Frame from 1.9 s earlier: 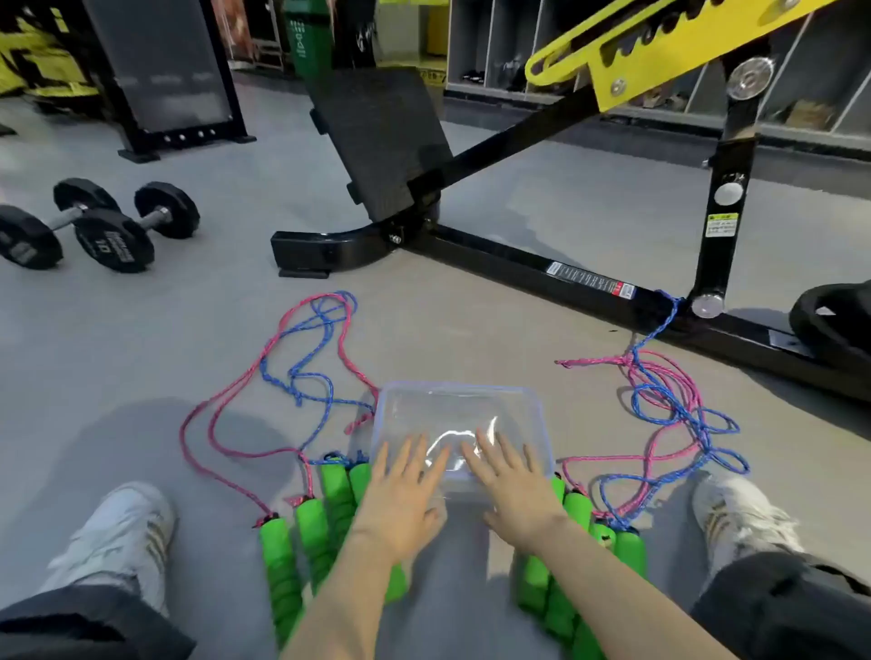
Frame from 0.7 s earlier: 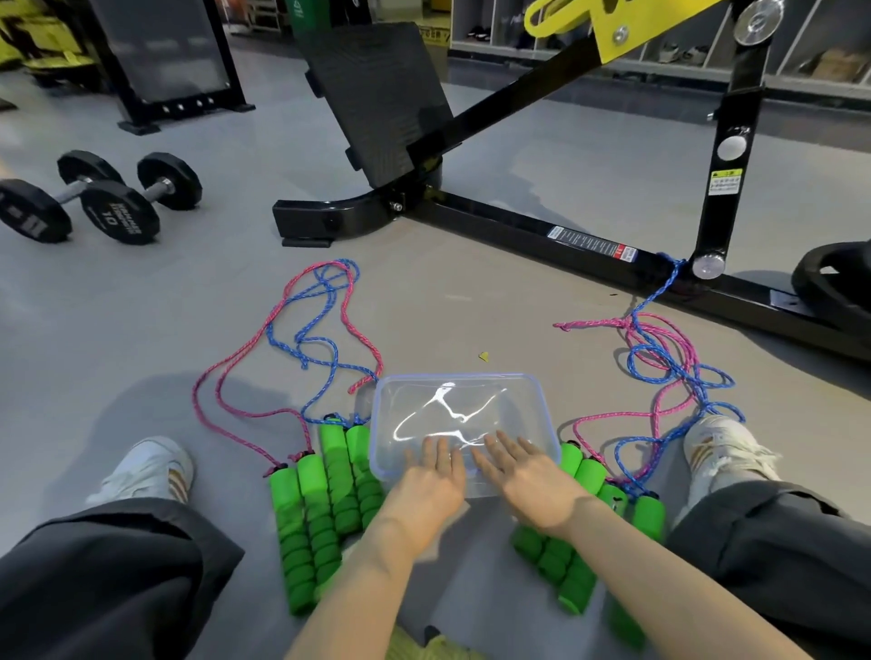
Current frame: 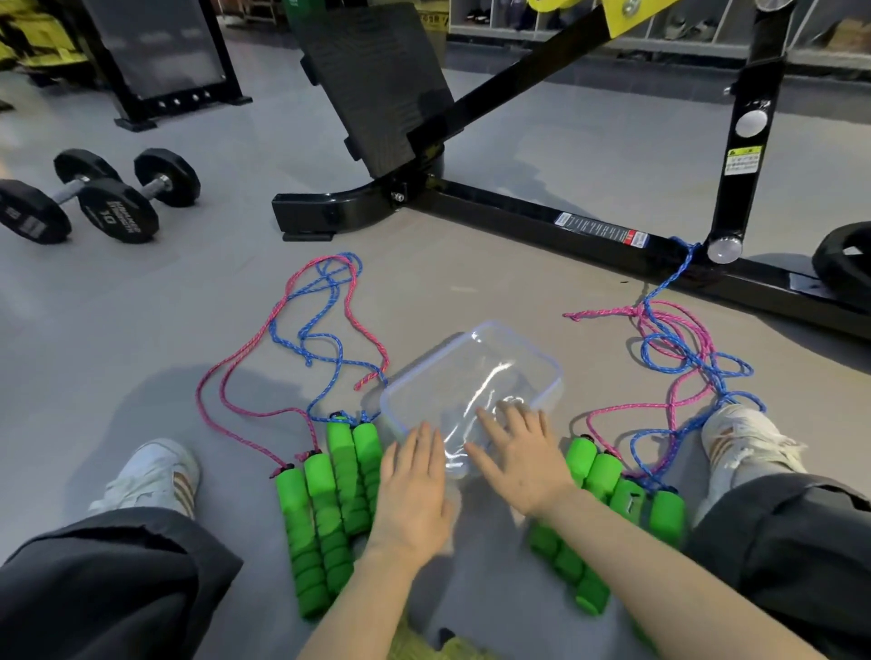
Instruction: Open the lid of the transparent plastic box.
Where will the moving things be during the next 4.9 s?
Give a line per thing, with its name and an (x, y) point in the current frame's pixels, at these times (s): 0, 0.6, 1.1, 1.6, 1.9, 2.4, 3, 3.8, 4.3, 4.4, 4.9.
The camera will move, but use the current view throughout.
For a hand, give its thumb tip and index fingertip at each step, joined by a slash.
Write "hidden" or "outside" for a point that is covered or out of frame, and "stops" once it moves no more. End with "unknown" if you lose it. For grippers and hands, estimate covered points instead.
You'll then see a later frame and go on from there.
clear plastic lid with blue seal: (471, 391) (473, 388) (467, 386) (468, 386) (468, 389) (477, 382) (486, 390) (488, 392) (478, 387) (489, 395) (482, 387)
transparent plastic box: (471, 406) (472, 403) (467, 400) (468, 401) (468, 404) (477, 397) (486, 404) (488, 407) (478, 401) (489, 408) (482, 401)
left hand: (441, 512)/(435, 457) (439, 486)/(445, 447) (447, 475)/(452, 437) (438, 466)/(440, 454) (450, 490)/(438, 465) (479, 494)/(477, 434) (439, 488)/(450, 432) (419, 472)/(435, 448) (457, 504)/(442, 442) (476, 510)/(466, 449) (452, 508)/(460, 443)
right hand: (463, 446)/(478, 409) (507, 501)/(485, 447) (504, 457)/(497, 454) (518, 445)/(520, 459) (523, 475)/(523, 475) (521, 425)/(545, 420) (568, 476)/(523, 423) (563, 497)/(525, 444) (547, 427)/(538, 405) (528, 419)/(534, 408) (501, 487)/(509, 413)

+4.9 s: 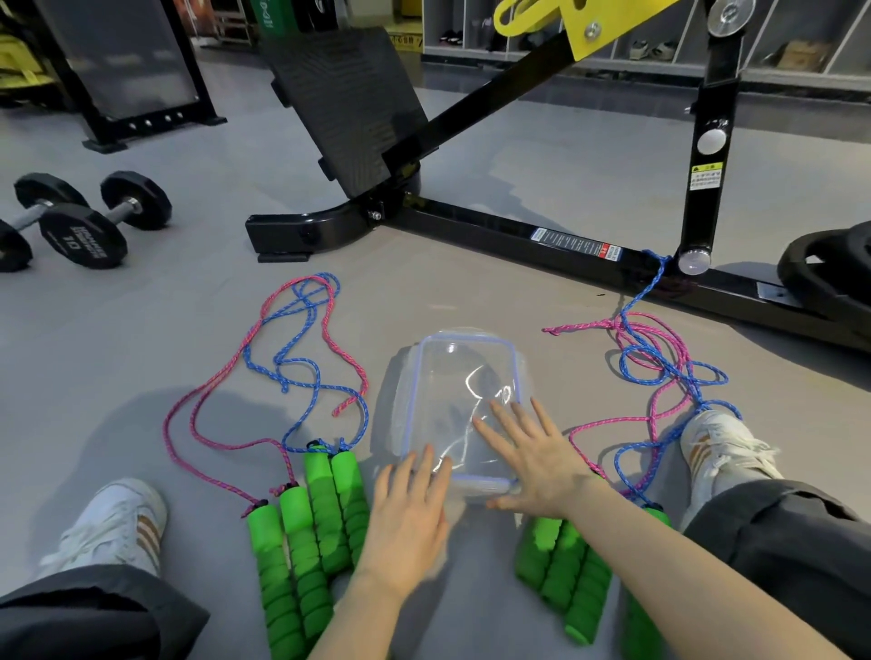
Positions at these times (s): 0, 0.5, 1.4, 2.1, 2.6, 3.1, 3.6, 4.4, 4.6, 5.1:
clear plastic lid with blue seal: (463, 408) (461, 404) (461, 406) (453, 422) (462, 447) (469, 479) (470, 396) (455, 382) (442, 367) (442, 367)
transparent plastic box: (463, 423) (462, 419) (461, 421) (454, 438) (464, 463) (469, 495) (469, 495) (469, 495) (469, 495) (464, 483)
left hand: (436, 536)/(442, 468) (430, 495)/(443, 457) (437, 544)/(426, 450) (443, 478)/(420, 462) (354, 448)/(332, 443) (391, 485)/(361, 481) (377, 418)/(348, 417) (400, 383)/(370, 354) (418, 384)/(391, 382) (440, 538)/(387, 456)
right hand: (485, 512)/(491, 433) (490, 477)/(469, 449) (485, 483)/(497, 471) (514, 458)/(523, 407) (557, 440)/(570, 441) (560, 464)/(576, 463) (570, 395)/(575, 406) (525, 369)/(545, 360) (519, 376)/(540, 351) (505, 538)/(531, 473)

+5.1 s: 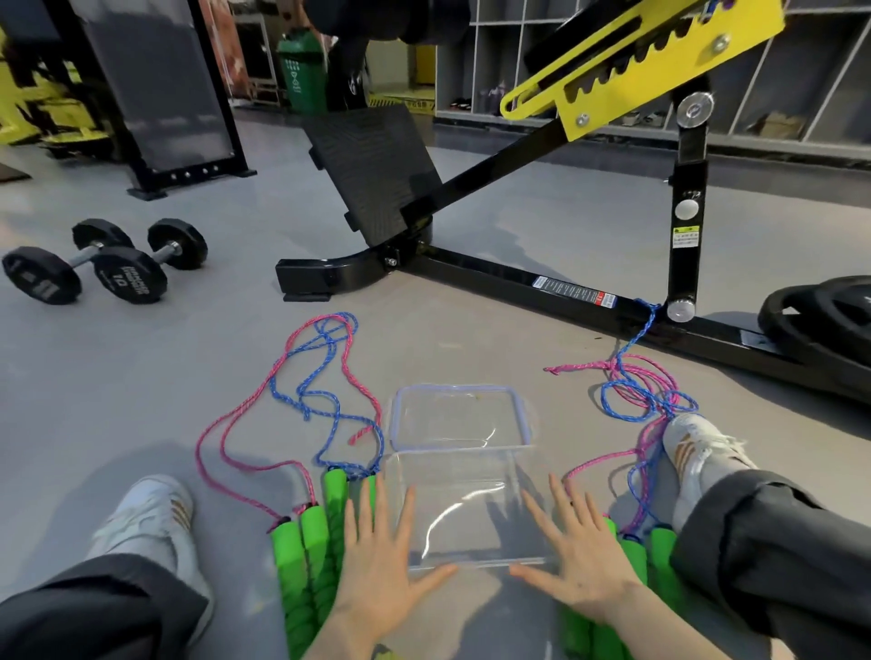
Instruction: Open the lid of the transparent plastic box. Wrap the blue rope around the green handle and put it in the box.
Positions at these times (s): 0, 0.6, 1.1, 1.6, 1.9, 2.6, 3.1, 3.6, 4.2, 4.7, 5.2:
transparent plastic box: (471, 509) (479, 464) (479, 458) (488, 456) stops
blue jump rope with green handles: (343, 528) (343, 528) (343, 528) (343, 528) (363, 545) (372, 543) (364, 548) (334, 516) (348, 430) (360, 383) (332, 368)
left hand: (450, 554)/(403, 477) (461, 496)/(416, 444) (399, 524)/(371, 507) (417, 639)/(375, 578) (418, 592)/(375, 528) (429, 640)/(384, 570) (412, 651)/(366, 573) (318, 573)/(323, 485) (311, 456)/(353, 402) (320, 427)/(383, 382) (256, 385)/(349, 367)
right hand: (509, 556)/(532, 498) (523, 501)/(539, 434) (443, 501)/(440, 458) (434, 546)/(426, 493) (438, 569)/(408, 511) (434, 572)/(401, 539) (398, 545)/(368, 527) (380, 520)/(351, 484) (387, 453)/(369, 404) (395, 405)/(375, 349) (395, 424)/(378, 311)

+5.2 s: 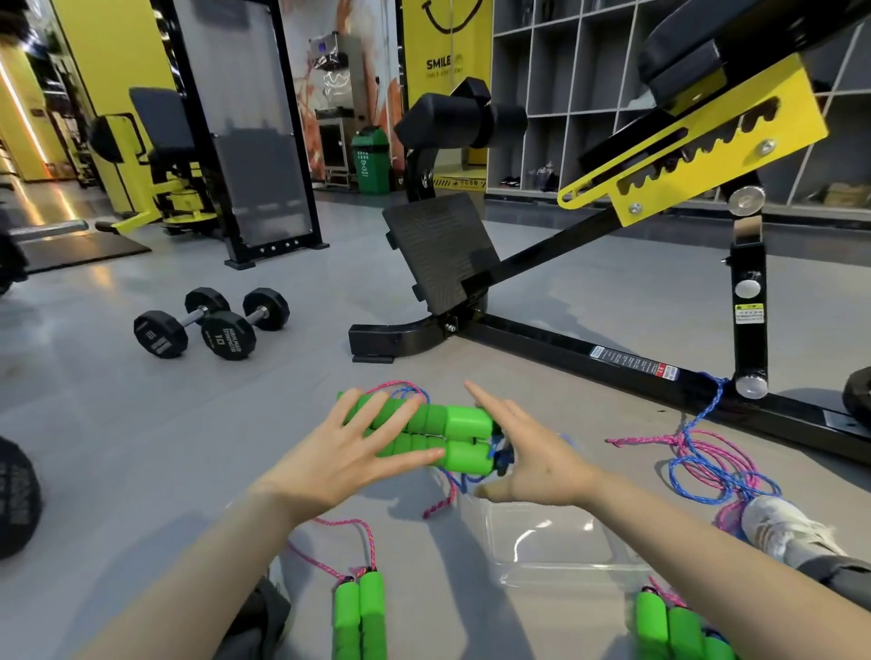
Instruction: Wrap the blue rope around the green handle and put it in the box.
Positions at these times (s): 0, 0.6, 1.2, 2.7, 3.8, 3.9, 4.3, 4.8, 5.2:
blue jump rope with green handles: (419, 430) (382, 392) (314, 380) (450, 361) (485, 347) (475, 339) (461, 349) (496, 414) (525, 421)
left hand: (360, 443)/(439, 431) (328, 404)/(394, 385) (252, 402)/(323, 365) (378, 379)/(461, 347) (413, 366)/(496, 334) (409, 356)/(484, 324) (399, 362)/(475, 336) (446, 418)/(521, 406) (474, 441)/(539, 390)
right hand: (476, 486)/(464, 383) (496, 456)/(485, 402) (575, 361)/(563, 371) (536, 424)/(531, 347) outside/(842, 3) outside (733, 262)/(733, 285) (553, 469)/(530, 371) (571, 473)/(567, 393)

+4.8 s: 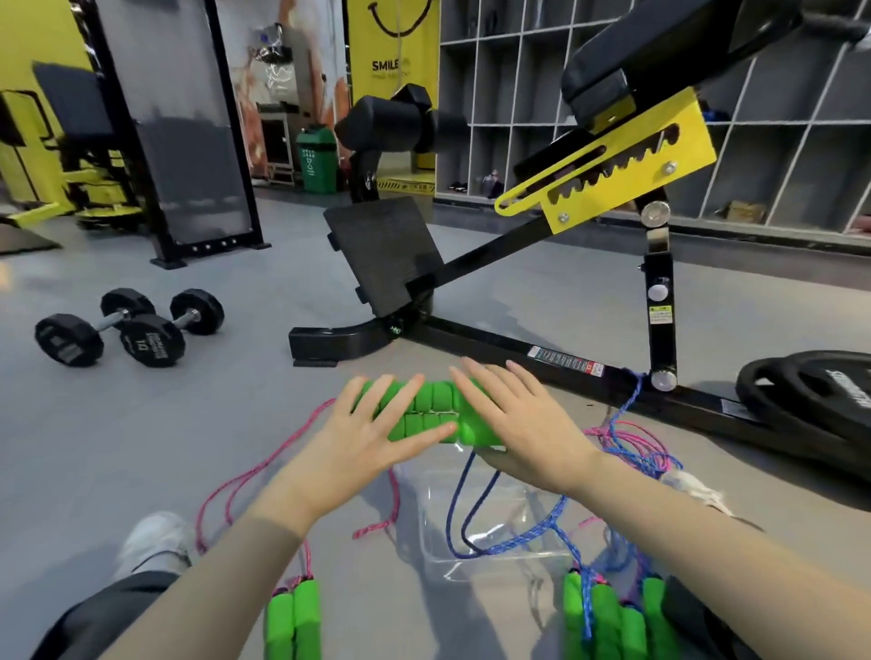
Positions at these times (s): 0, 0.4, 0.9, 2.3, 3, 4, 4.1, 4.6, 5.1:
blue jump rope with green handles: (427, 412) (457, 418) (461, 437) (412, 397) (478, 440) (432, 367) (427, 372) (408, 390) (474, 434)
left hand: (376, 418)/(449, 404) (405, 440)/(466, 388) (398, 449)/(473, 406) (360, 414)/(407, 366) (416, 416)/(472, 400) (377, 373)/(409, 336) (373, 379)/(407, 339) (360, 392)/(397, 356) (420, 404)/(466, 392)
right hand: (481, 463)/(458, 370) (497, 466)/(494, 390) (501, 473)/(491, 407) (468, 486)/(470, 488) (516, 386)/(524, 390) (482, 422)/(460, 453) (471, 447)/(473, 470) (557, 450)/(522, 448) (551, 331)/(551, 347)

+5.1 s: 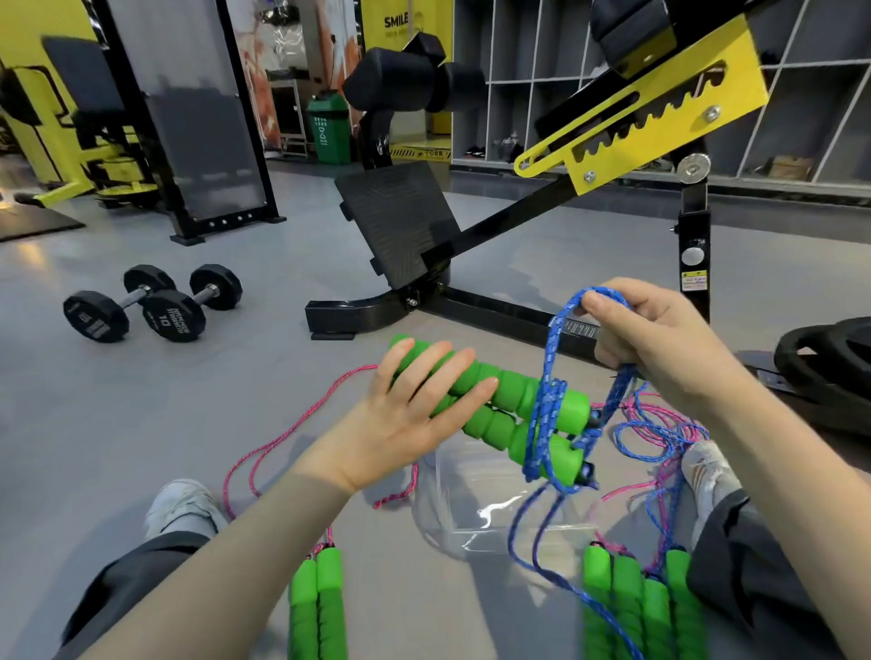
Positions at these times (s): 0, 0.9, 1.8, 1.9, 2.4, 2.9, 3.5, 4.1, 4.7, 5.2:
blue jump rope with green handles: (493, 408) (403, 381) (411, 402) (425, 413) (491, 443) (416, 375) (400, 386) (490, 456) (434, 382) (405, 379)
left hand: (435, 377)/(483, 364) (360, 383)/(392, 351) (371, 406)/(401, 373) (382, 411)/(417, 384) (435, 420)/(476, 400) (365, 387)/(394, 347) (369, 406)/(394, 359) (434, 435)/(486, 418) (377, 387)/(413, 348) (363, 404)/(390, 349)
right hand: (578, 296)/(578, 314) (475, 497)/(459, 492) (521, 386)/(531, 385) (539, 337)/(537, 348) (542, 390)/(533, 403) (456, 442)/(446, 457) (487, 443)/(512, 460) (559, 335)/(546, 359) (485, 435)/(470, 458) (467, 463)/(501, 480)

